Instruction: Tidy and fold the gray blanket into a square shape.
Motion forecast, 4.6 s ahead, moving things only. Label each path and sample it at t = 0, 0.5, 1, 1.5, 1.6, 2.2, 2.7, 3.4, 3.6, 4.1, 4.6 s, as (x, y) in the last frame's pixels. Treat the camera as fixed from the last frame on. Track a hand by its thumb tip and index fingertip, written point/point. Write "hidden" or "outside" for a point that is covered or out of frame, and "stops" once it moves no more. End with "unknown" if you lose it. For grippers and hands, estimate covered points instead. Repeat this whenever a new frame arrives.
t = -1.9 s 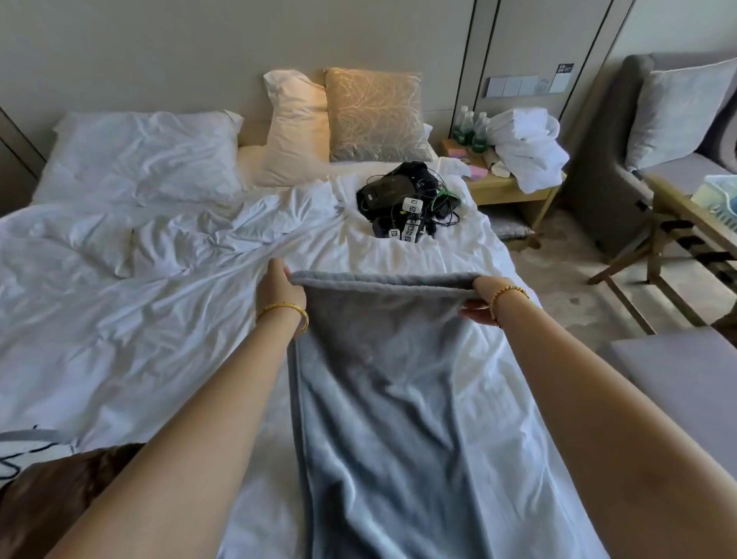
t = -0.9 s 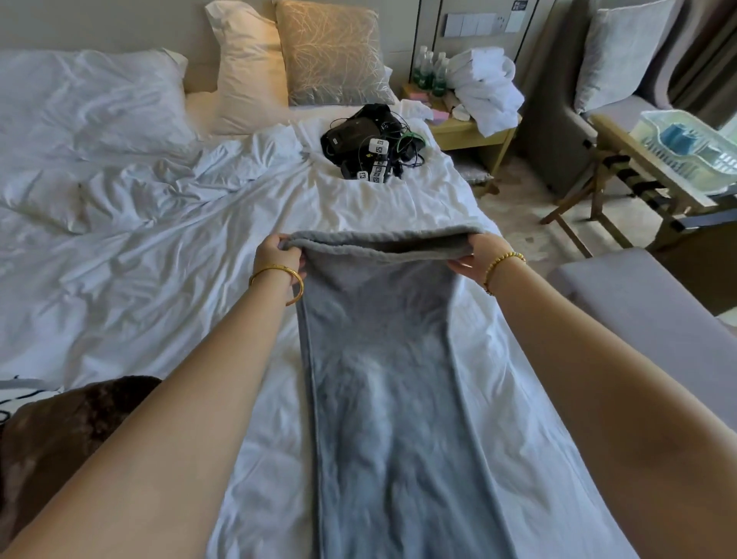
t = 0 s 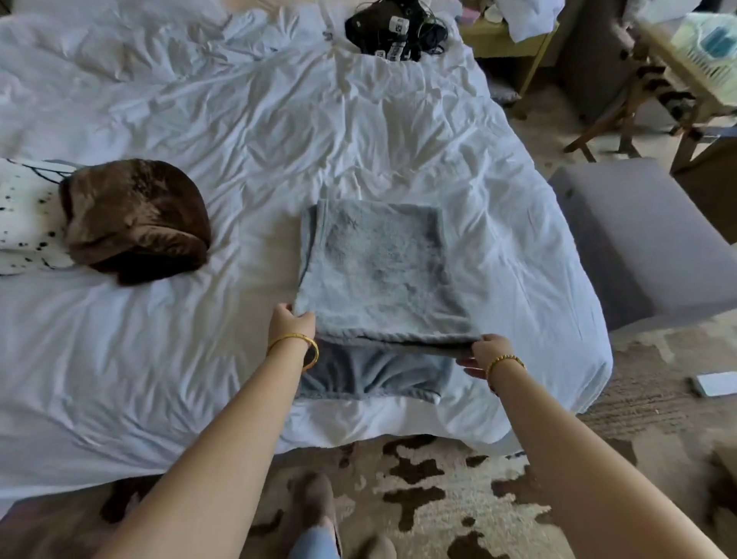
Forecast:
gray fleece blanket: (378, 288) (380, 310) (380, 309) (380, 310) (379, 311) (333, 170) outside (312, 10) (316, 15) (318, 4) (334, 161)
left hand: (310, 314)/(302, 309) (295, 391)/(295, 398) (302, 398)/(294, 397) (303, 384)/(301, 395) (297, 375)/(302, 387) (141, 30)/(182, 82) outside outside outside (223, 3)/outside (263, 190)/(267, 201)
right hand: (477, 348)/(477, 339) (454, 413)/(451, 411) (441, 412)/(443, 402) (433, 393)/(435, 393) (436, 394)/(439, 394) (468, 35)/(456, 58) outside outside outside outside (413, 183)/(409, 186)

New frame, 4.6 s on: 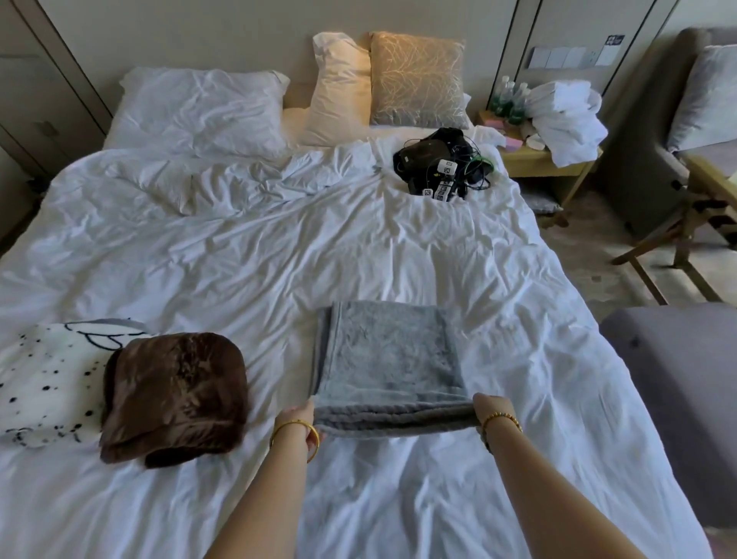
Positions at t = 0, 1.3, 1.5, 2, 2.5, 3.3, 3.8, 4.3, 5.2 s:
gray fleece blanket: (389, 367) (390, 352) (391, 360) (394, 367) (391, 372) (335, 357) (179, 382) (198, 391) (65, 280)
brown plush blanket: (175, 395) (175, 395) (175, 395) (175, 395) (175, 395) (175, 395) (175, 395) (199, 454) (30, 379)
left hand: (311, 401)/(314, 411) (346, 348)/(323, 364) (345, 353)/(327, 371) (387, 353)/(381, 331) (340, 358)/(327, 341) (250, 319)/(244, 336) (81, 389)/(76, 407) (128, 392)/(134, 398) outside
right hand: (478, 403)/(474, 412) (437, 349)/(446, 366) (448, 358)/(454, 372) (390, 349)/(391, 328) (429, 356)/(440, 338) (399, 335)/(404, 340) (238, 354)/(246, 358) (228, 371)/(244, 387) (117, 305)/(99, 326)

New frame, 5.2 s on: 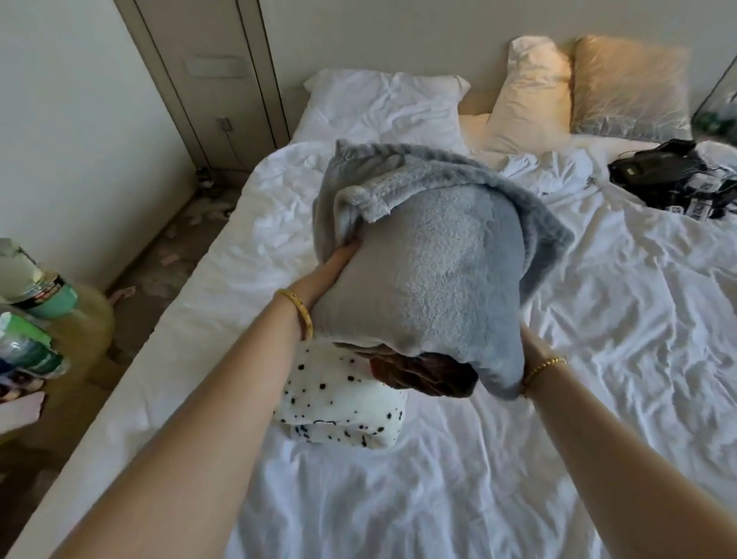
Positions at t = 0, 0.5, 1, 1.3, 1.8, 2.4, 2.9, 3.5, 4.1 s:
gray fleece blanket: (428, 259) (354, 322) (352, 317) (296, 232) (357, 317) (340, 323) stops
brown plush blanket: (415, 371) (358, 404) (355, 405) (288, 333) (344, 403) stops
left hand: (358, 239)/(358, 251) (289, 306)/(291, 322) (295, 305)/(294, 313) (215, 201)/(221, 207) (285, 299)/(290, 300) (332, 297)/(333, 269) (307, 296)/(298, 278) (324, 328)/(322, 329) (316, 315)/(315, 308)
right hand: (499, 297)/(479, 319) (405, 336)/(403, 356) (399, 310)/(387, 340) (357, 260)/(340, 274) (406, 321)/(407, 344) (362, 264)/(362, 244) (322, 295)/(334, 282) (344, 328)/(349, 310) (345, 315)/(350, 305)

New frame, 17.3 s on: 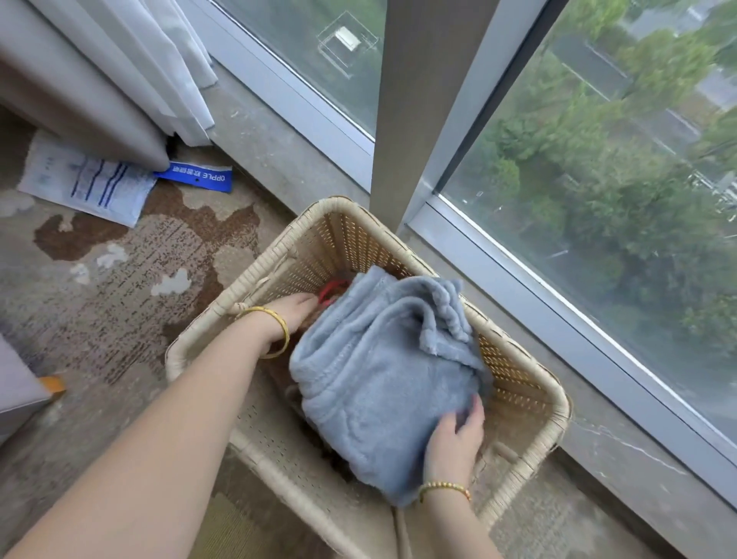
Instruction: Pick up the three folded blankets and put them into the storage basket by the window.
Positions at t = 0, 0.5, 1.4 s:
gray fleece blanket: (386, 380) (342, 340) (341, 350)
left hand: (321, 296)/(322, 301) (373, 344)/(376, 327) (344, 336)/(324, 300)
right hand: (446, 413)/(469, 396) (350, 377)/(366, 336) (345, 389)/(348, 333)

